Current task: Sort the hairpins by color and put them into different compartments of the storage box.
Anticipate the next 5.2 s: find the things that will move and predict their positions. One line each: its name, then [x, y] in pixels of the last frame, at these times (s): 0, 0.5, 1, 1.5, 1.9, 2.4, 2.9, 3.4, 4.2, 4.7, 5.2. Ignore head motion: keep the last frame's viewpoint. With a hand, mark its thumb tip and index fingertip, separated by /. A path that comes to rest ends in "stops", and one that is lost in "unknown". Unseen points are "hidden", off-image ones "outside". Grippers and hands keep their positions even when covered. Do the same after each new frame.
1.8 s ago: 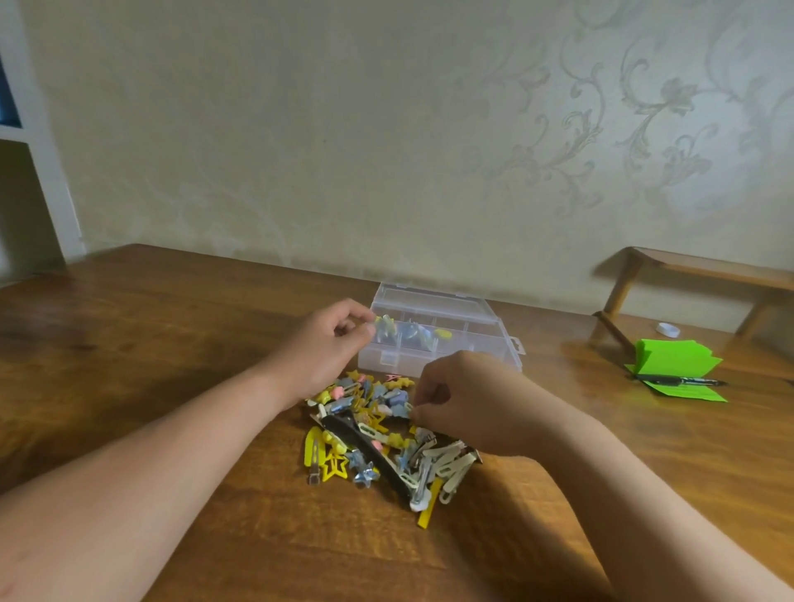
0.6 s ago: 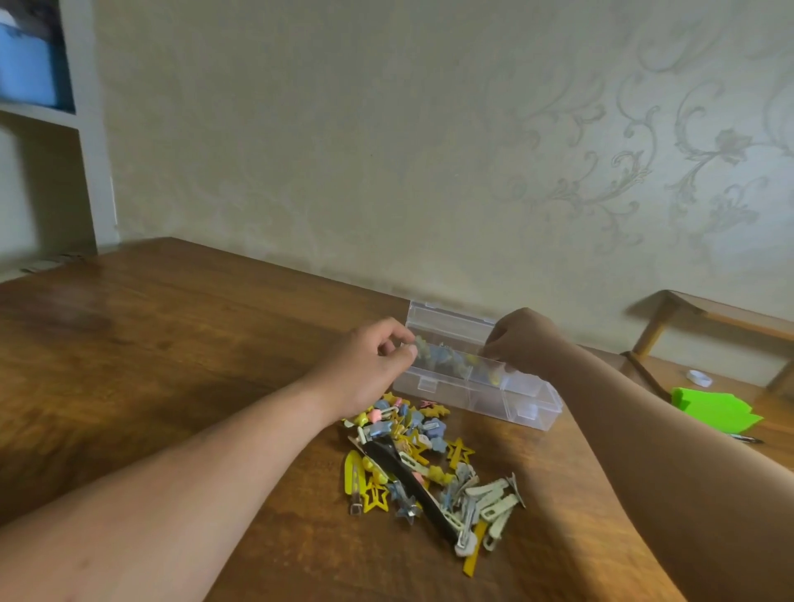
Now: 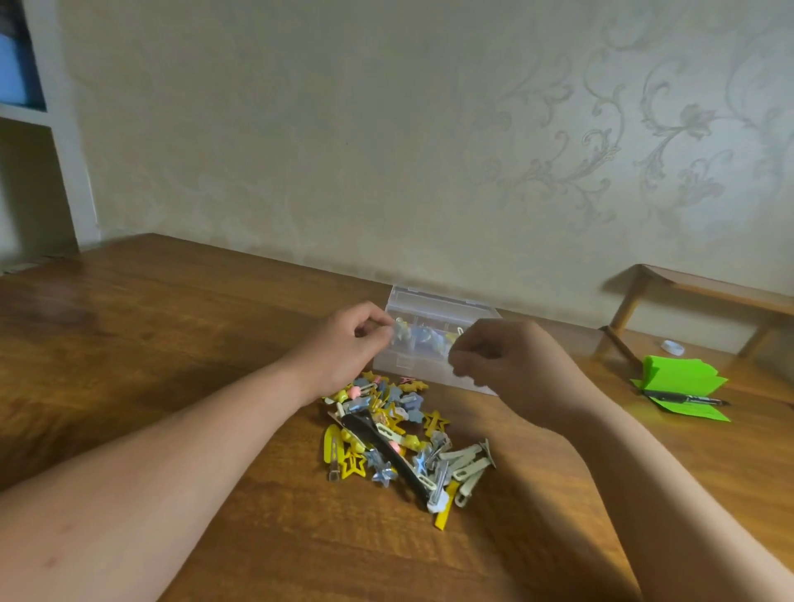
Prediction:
yellow star hair clip: [434, 423] [439, 425] [474, 312] [461, 330] [452, 341] [452, 341] [452, 341] [452, 341] [452, 341] hidden hidden
thin pinkish hair clip: [490, 453] [490, 453] [490, 453] [490, 453] [490, 453] [490, 453] [491, 460] [506, 391] hidden hidden hidden
pale blue decorated hair clip: [411, 401] [411, 401] [411, 401] [411, 401] [411, 401] [411, 401] [411, 401] [411, 401] [411, 401] [406, 399] [423, 384]
right hand: [460, 357]/[453, 359] [445, 429]/[442, 413] [489, 321]/[485, 320] [469, 333]/[468, 335] [470, 309]/[464, 316] [478, 392]/[467, 391] [492, 463]/[487, 447] [513, 394]/[519, 401] [463, 307]/[460, 316] [404, 398]/[393, 382] [430, 375]/[416, 370]

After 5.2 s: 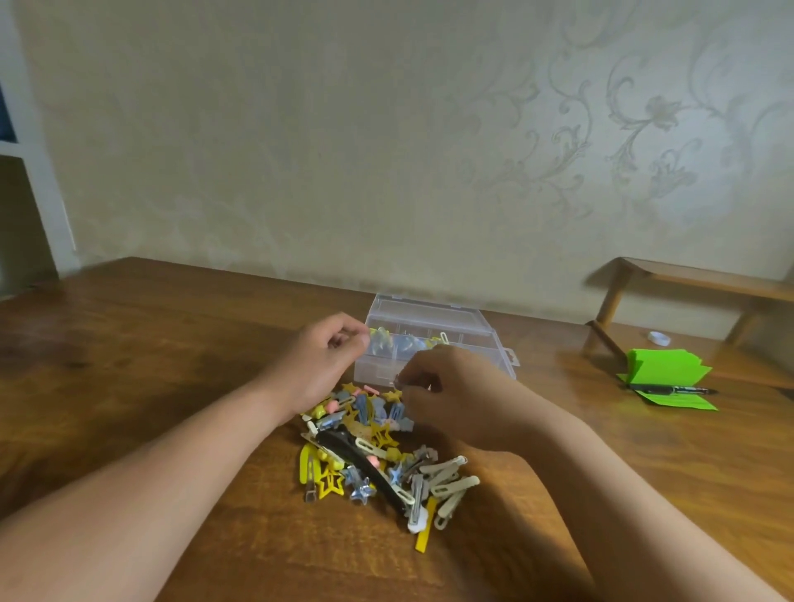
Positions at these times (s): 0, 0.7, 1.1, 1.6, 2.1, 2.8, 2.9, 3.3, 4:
pale blue decorated hair clip: [403, 393] [465, 337] [464, 347] hidden hidden hidden hidden hidden hidden
pale blue flower hair clip: [404, 423] [404, 423] [404, 423] [404, 423] [404, 409] [475, 347] [473, 349] [468, 355] hidden
left hand: [363, 333]/[371, 331] [364, 331]/[372, 330] [364, 331]/[371, 334] [363, 331]/[372, 332] [363, 331]/[372, 330] [364, 330]/[371, 334] [364, 330]/[371, 333] [365, 334]/[375, 350] [365, 333]/[377, 343]
right hand: [409, 384]/[396, 380] [463, 333]/[469, 334] [466, 333]/[466, 340] [405, 389]/[391, 389] [416, 413]/[390, 400] [478, 341]/[477, 341] [483, 344]/[484, 343] [480, 341]/[482, 341] [406, 371]/[390, 365]

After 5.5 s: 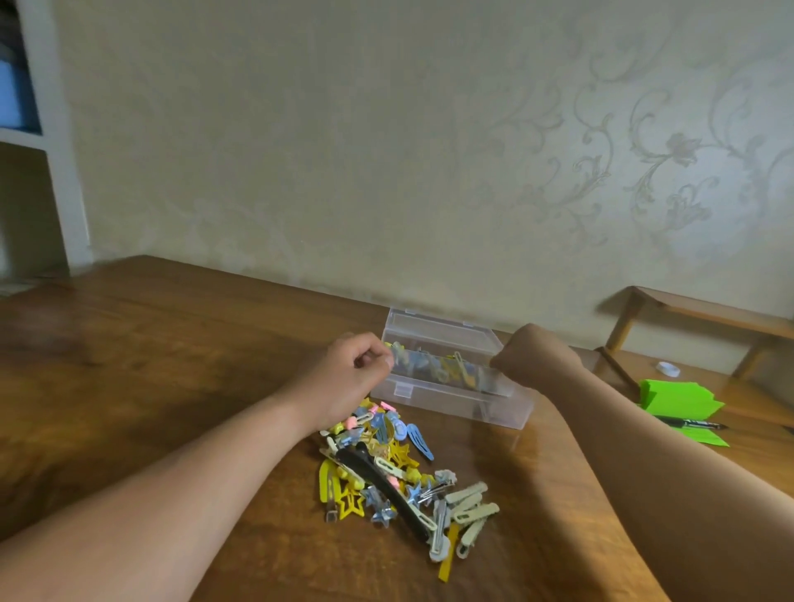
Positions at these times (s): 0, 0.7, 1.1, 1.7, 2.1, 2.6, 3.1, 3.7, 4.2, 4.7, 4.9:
blue teardrop snap clip: [419, 442] [418, 435] [462, 398] [497, 379] [500, 383] [500, 383] [500, 383] [500, 383] hidden hidden hidden
silver decorated hair clip: [444, 478] [444, 478] [444, 478] [444, 478] [444, 478] [444, 478] [449, 472] [495, 363] hidden hidden hidden
silver star hair clip: [418, 494] [418, 494] [418, 494] [418, 494] [418, 494] [418, 494] [418, 494] [418, 494] [418, 494] [418, 494] [440, 483]
left hand: [388, 357]/[393, 365] [389, 356]/[397, 353] [388, 356]/[396, 354] [388, 355]/[393, 356] [387, 354]/[395, 354] stops
right hand: [504, 366]/[512, 372] [415, 438]/[406, 417] [461, 375]/[456, 374] [493, 359]/[497, 366] [494, 350]/[485, 358] [452, 473]/[418, 459] [451, 471]/[449, 466] [497, 365]/[494, 363] [477, 360]/[469, 368] [444, 482]/[427, 463] [456, 467]/[443, 463]

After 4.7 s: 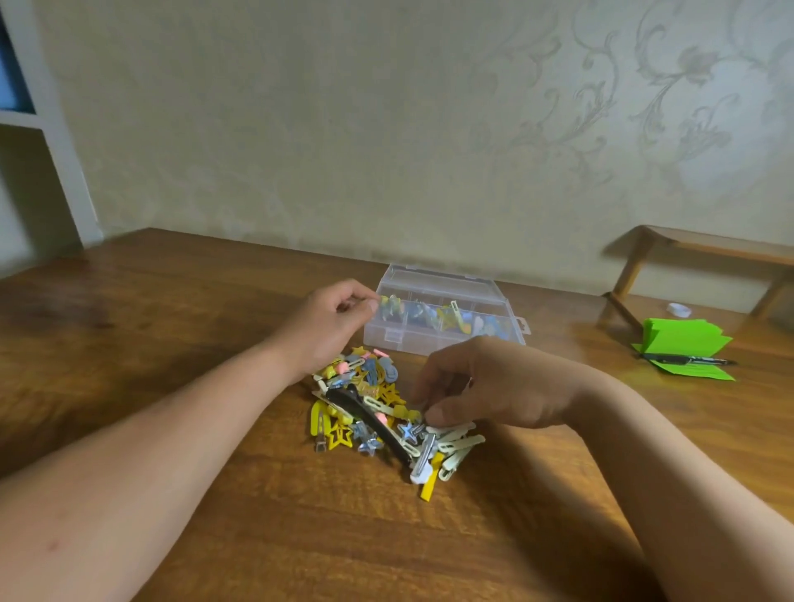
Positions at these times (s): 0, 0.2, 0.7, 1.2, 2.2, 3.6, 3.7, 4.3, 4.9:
silver star hair clip: [411, 429] [427, 418] [447, 405] [488, 288] hidden hidden hidden hidden hidden
long cream hair clip: [455, 429] [455, 429] [455, 429] [455, 429] [455, 429] [487, 311] [492, 318] stops
left hand: [372, 299]/[383, 300] [372, 299]/[383, 299] [374, 302]/[384, 301] [376, 301]/[383, 304] [366, 296]/[374, 294] [368, 292]/[375, 293] [367, 292]/[377, 293] [376, 300]/[382, 317] [371, 293]/[380, 307]
right hand: [430, 416]/[414, 400] [443, 403]/[431, 400] [464, 405]/[448, 403] [491, 292]/[495, 301] [478, 385]/[472, 381] [501, 304]/[492, 309] [497, 303]/[490, 304] [397, 357]/[391, 348] [396, 363]/[398, 361]

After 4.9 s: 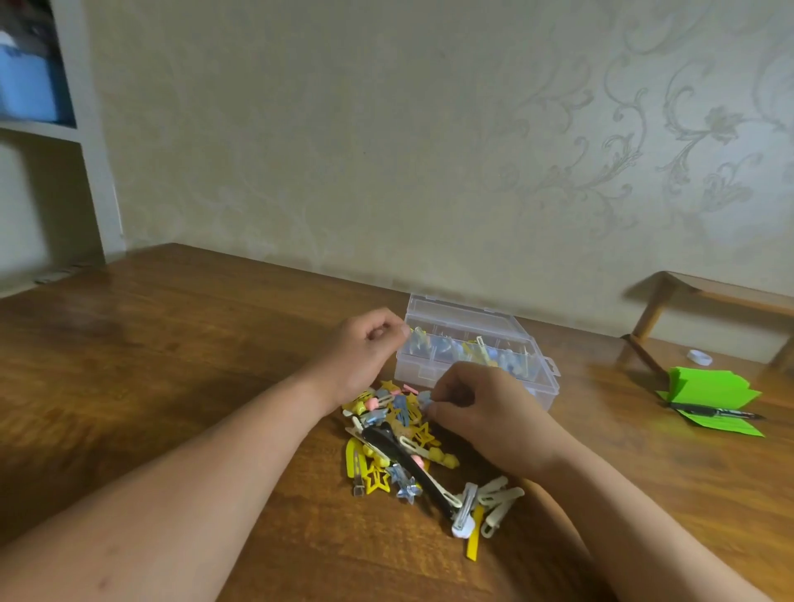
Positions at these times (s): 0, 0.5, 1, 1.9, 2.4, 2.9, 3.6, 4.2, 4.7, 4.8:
round light blue hair clip: [426, 400] [417, 336] [401, 358] [405, 369] [405, 369] [405, 369] [405, 369] [405, 369] hidden hidden
cream hair clip with yellow beads: [429, 453] [429, 453] [429, 453] [438, 442] [439, 340] [414, 352] [415, 363] stops
yellow star hair clip: [423, 436] [423, 436] [423, 436] [423, 436] [423, 436] [423, 436] [443, 422] [463, 341] [412, 359] [413, 363]
left hand: [406, 327]/[413, 342] [392, 316]/[400, 325] [393, 317]/[402, 325] [400, 329]/[414, 345] [404, 327]/[413, 348] [405, 329]/[412, 348] [399, 326]/[408, 331] stops
right hand: [430, 402]/[432, 400] [423, 334]/[422, 333] [411, 342]/[414, 356] [445, 450]/[435, 427] [431, 339]/[440, 334] [410, 348]/[419, 358] [435, 400]/[427, 398] [472, 334]/[468, 341] [410, 346]/[413, 350] [407, 348]/[412, 354]

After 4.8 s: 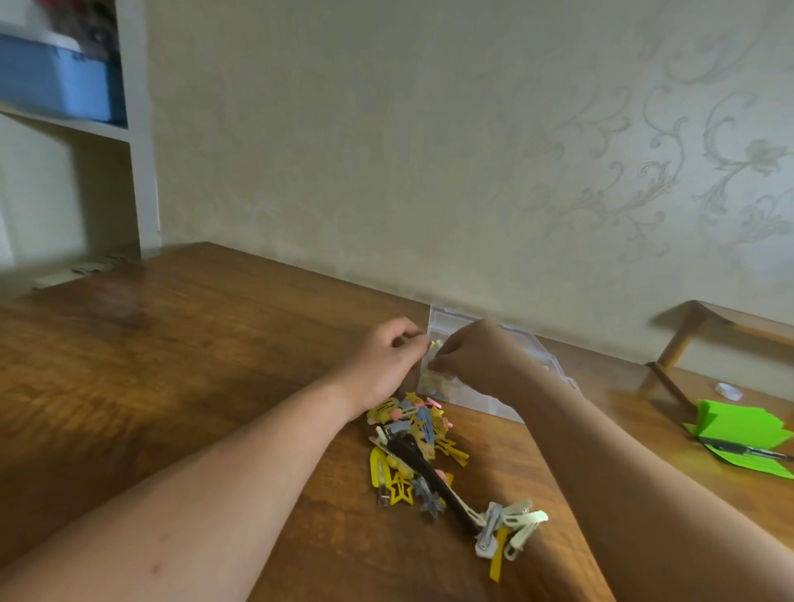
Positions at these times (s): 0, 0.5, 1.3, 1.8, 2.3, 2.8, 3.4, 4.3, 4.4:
yellow star hair clip: [453, 452] [453, 452] [466, 449] [472, 443] [489, 341] [443, 373] hidden hidden hidden
yellow snap hair clip: hidden hidden [439, 424] [439, 424] [439, 424] [439, 424] [439, 424] [470, 399] [492, 360]
left hand: [425, 334]/[432, 343] [426, 338]/[433, 349] [423, 341]/[431, 348] [427, 342]/[435, 349] [429, 340]/[434, 350] [421, 338]/[429, 347] [428, 346]/[430, 357] [428, 359]/[444, 346] [430, 363]/[448, 353]
right hand: [432, 361]/[436, 367] [450, 407]/[453, 416] [480, 450]/[488, 451] [484, 451]/[465, 423] [493, 352]/[494, 354] [456, 368]/[459, 374] [437, 375]/[438, 391] [481, 402]/[472, 397] [502, 369]/[498, 370]

